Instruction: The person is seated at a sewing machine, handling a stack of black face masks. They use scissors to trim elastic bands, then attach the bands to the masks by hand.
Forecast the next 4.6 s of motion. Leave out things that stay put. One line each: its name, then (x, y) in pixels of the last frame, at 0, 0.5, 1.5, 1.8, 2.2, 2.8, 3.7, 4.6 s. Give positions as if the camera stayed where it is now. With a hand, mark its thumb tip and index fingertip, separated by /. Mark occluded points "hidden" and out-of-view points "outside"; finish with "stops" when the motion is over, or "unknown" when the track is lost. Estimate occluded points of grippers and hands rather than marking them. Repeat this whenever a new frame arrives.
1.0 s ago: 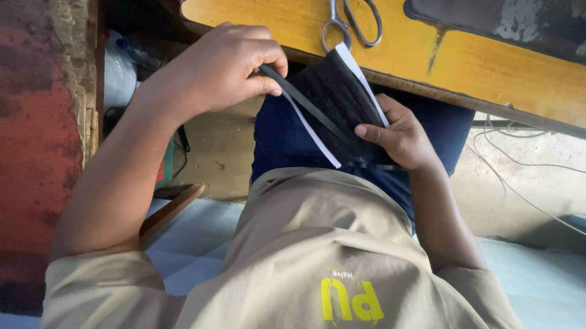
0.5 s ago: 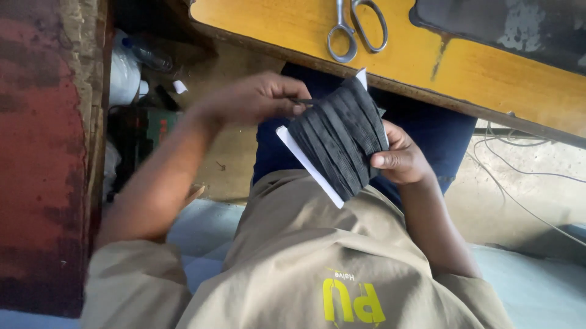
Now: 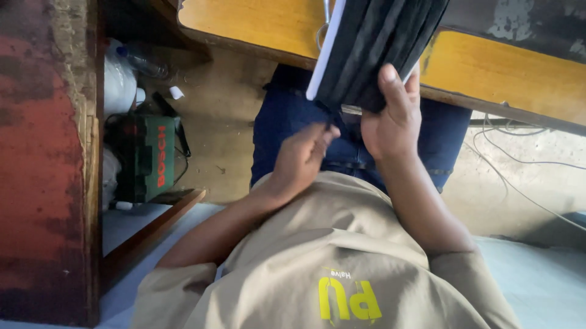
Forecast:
black elastic wound on white card: (377, 46) (337, 54) (312, 120) (297, 128) (287, 125) stops
left hand: (329, 134)/(335, 129) (307, 107)/(313, 129) (297, 95)/(277, 96) (277, 94)/(264, 105) (271, 93)/(262, 105) (270, 111)/(281, 102) (276, 109)/(274, 102) (264, 112)/(262, 114)
right hand: (389, 71)/(398, 51) (345, 92)/(359, 79) (329, 139)/(327, 124) (313, 136)/(317, 122) (283, 131)/(286, 118) (288, 103)/(290, 111) (285, 118)/(293, 127) (288, 115)/(293, 118)

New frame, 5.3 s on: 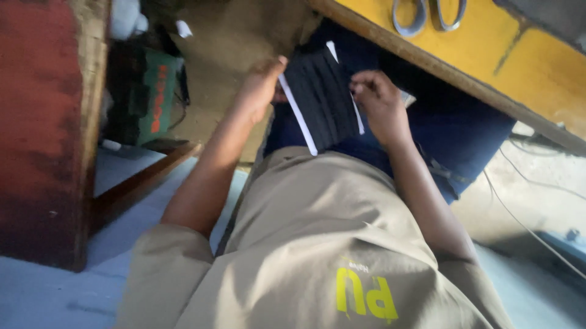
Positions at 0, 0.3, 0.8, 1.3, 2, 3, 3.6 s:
black elastic wound on white card: (320, 99) (324, 104) outside outside hidden hidden hidden
left hand: (284, 60)/(286, 70) (292, 77)/(292, 77) outside outside (354, 117)/(353, 114) (349, 151)/(350, 143) (365, 123)/(373, 77)
right hand: (358, 87)/(355, 81) (361, 89)/(358, 83) (384, 93)/(376, 88) (407, 114)/(402, 111) (364, 124)/(369, 108) (373, 153)/(370, 141) (507, 176)/(509, 134)

